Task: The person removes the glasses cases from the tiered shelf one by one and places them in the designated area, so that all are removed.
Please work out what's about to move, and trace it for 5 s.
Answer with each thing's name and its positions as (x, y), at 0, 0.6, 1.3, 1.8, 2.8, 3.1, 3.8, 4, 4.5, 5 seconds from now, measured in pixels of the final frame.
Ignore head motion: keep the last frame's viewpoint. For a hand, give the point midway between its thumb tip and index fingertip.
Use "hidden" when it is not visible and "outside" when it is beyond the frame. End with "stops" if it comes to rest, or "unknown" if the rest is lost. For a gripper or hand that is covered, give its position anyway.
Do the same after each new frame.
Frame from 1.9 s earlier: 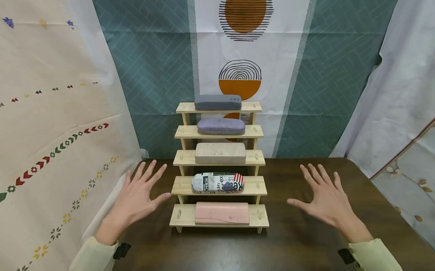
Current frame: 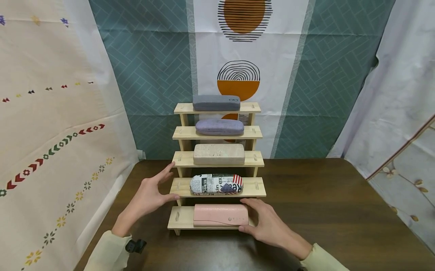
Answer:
pink glasses case: (221, 215) (223, 216) (223, 216) (224, 217) (225, 217) (228, 217) (248, 207) (254, 202) (284, 182) (297, 173)
right hand: (237, 214) (240, 216) (239, 216) (238, 218) (239, 215) (242, 215) (264, 205) (272, 201) (303, 182) (314, 174)

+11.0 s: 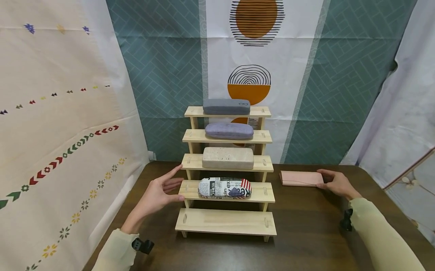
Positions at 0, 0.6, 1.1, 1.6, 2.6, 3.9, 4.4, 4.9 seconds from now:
right hand: (316, 179) (319, 179) (320, 181) (307, 194) (259, 195) (240, 189) stops

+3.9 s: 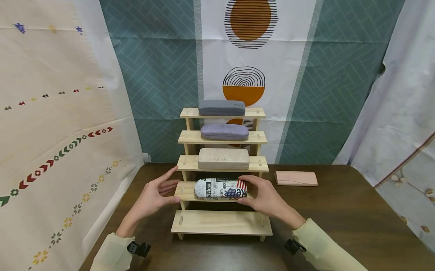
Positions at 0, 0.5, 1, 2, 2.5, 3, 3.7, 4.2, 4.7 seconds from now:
newspaper-print glasses case: (221, 188) (221, 189) (222, 188) (222, 189) (223, 190) (233, 192) (263, 188) (284, 183) (303, 183)
right hand: (236, 189) (235, 189) (235, 189) (234, 189) (234, 190) (245, 191) (276, 187) (298, 183) (317, 185)

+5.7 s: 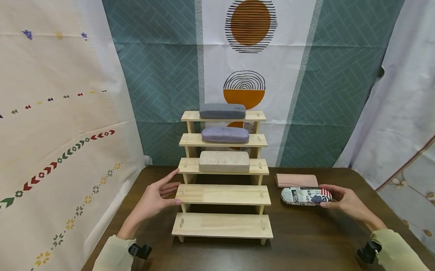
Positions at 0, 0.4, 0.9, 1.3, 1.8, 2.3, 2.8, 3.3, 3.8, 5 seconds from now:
newspaper-print glasses case: (307, 196) (308, 196) (308, 195) (308, 196) (305, 196) (303, 196) (303, 196) (303, 197) (284, 198) (284, 198)
right hand: (319, 195) (316, 195) (316, 194) (316, 194) (315, 195) (314, 195) (315, 195) (314, 195) (317, 191) (251, 165)

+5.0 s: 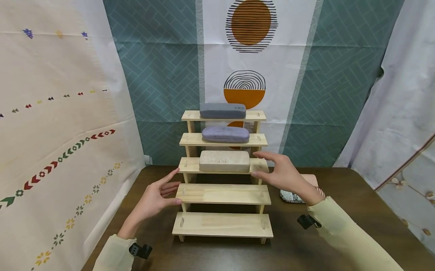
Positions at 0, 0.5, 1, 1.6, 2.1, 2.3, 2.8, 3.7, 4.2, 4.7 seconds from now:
beige glasses case: (224, 161) (224, 161) (225, 161) (227, 162) (227, 162) (228, 162) (228, 163) (229, 164) (233, 166) (241, 168)
right hand: (251, 164) (243, 159) (240, 159) (242, 161) (239, 161) (240, 161) (239, 161) (241, 162) (245, 164) (253, 166)

